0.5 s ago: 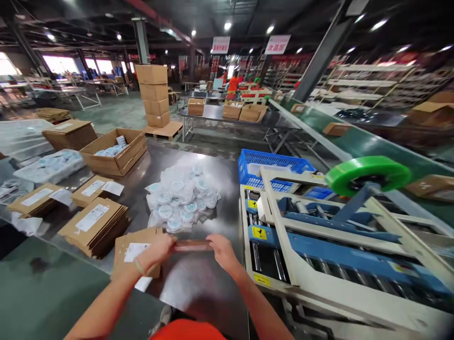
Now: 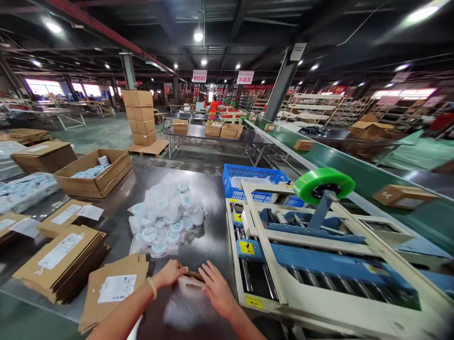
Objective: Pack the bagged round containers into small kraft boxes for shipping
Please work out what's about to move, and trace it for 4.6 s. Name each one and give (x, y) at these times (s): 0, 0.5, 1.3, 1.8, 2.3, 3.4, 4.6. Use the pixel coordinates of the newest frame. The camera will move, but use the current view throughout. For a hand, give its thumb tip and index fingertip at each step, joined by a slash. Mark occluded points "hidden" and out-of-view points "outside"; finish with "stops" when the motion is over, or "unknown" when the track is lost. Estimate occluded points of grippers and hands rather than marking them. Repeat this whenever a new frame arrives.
small kraft box: (193, 279) (211, 275) (203, 279) (186, 270) (173, 281) (187, 267) (189, 271)
bagged round container: (139, 246) (139, 246) (139, 246) (139, 246) (148, 238) hidden (190, 274)
left hand: (192, 263)/(178, 276) (211, 254)/(210, 250) (207, 273)/(195, 259) (187, 283)/(177, 257) (181, 289)/(178, 269) (192, 280)/(188, 277) (183, 277)/(185, 272)
right hand: (204, 284)/(196, 271) (201, 276)/(198, 284) (199, 289)/(208, 265) (189, 281)/(187, 284) (148, 242)/(145, 234) unknown

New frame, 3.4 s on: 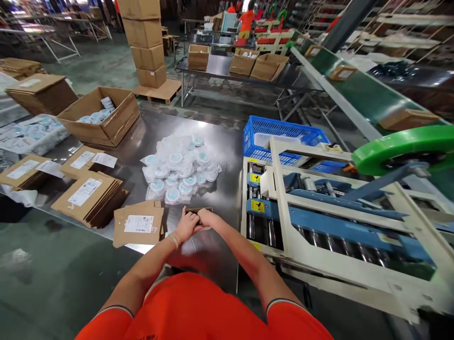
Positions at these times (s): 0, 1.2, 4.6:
small kraft box: (138, 225) (138, 225) (209, 229)
left hand: (203, 227)/(199, 224) (195, 224)/(197, 220) (209, 218)/(200, 227)

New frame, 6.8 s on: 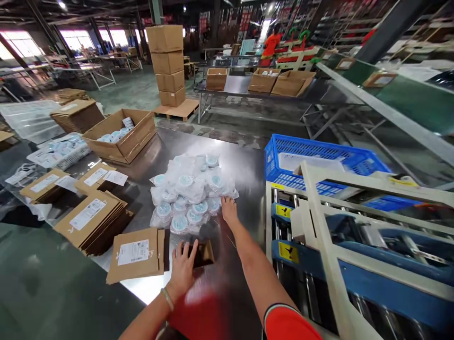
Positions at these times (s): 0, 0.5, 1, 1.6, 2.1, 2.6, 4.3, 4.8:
small kraft box: (201, 254) (215, 258) (213, 257) (212, 258) (211, 259) (223, 240) hidden hidden
small kraft box: (135, 254) (135, 254) (135, 254) (135, 254) (135, 254) (135, 254) (183, 258) (209, 276)
bagged round container: (228, 195) (218, 253) (215, 262) (210, 262) (212, 257) hidden hidden hidden
left hand: (195, 266)/(195, 239) (219, 269)/(213, 240) (216, 269)/(215, 258) (200, 253)/(203, 243) (203, 249)/(207, 244) (221, 250)/(216, 227) (162, 264)/(162, 264) (202, 268)/(195, 275)
right hand: (223, 204)/(220, 197) (222, 269)/(211, 259) (223, 252)/(219, 251) (221, 272)/(220, 274) (220, 259)/(217, 242) (236, 267)/(243, 258) (202, 248)/(204, 236) (226, 267)/(218, 261)

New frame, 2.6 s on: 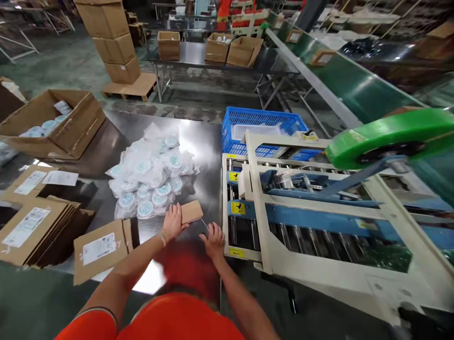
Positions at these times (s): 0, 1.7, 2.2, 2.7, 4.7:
small kraft box: (101, 249) (154, 234) (177, 241) (171, 239) (163, 235)
left hand: (189, 221)/(183, 204) (133, 249)/(133, 250) (167, 242)/(164, 248) (182, 221)/(179, 226) (168, 248)/(172, 227)
right hand: (204, 231)/(209, 222) (166, 225)/(168, 214) (192, 234)/(185, 232) (163, 256)/(159, 255) (139, 213)/(138, 209)

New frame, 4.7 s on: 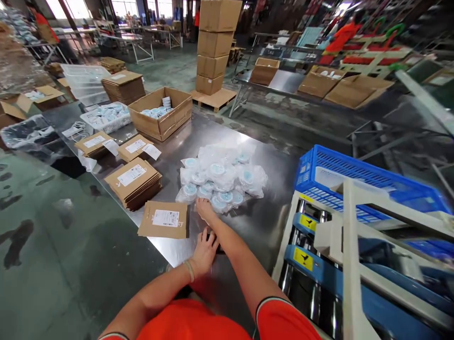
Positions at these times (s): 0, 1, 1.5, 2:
small kraft box: (211, 238) (224, 245) (228, 246) (224, 245)
bagged round container: (202, 204) (226, 248) (228, 248) (226, 242)
left hand: (212, 253)/(221, 236) (226, 258)/(226, 249) (224, 253)/(228, 247) (221, 246)/(222, 236)
right hand: (195, 206)/(195, 202) (236, 243)/(233, 243) (230, 255)/(228, 255) (233, 249)/(232, 239)

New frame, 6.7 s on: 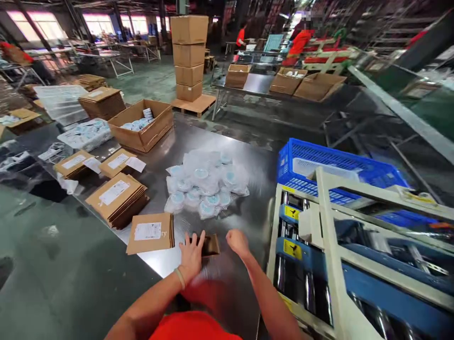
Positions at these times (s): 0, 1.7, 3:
bagged round container: (209, 206) (216, 241) hidden
left hand: (200, 255)/(203, 229) (216, 252)/(212, 242) (207, 241)/(209, 233)
right hand: (217, 228)/(221, 235) (207, 241)/(209, 245) (219, 248)/(216, 234)

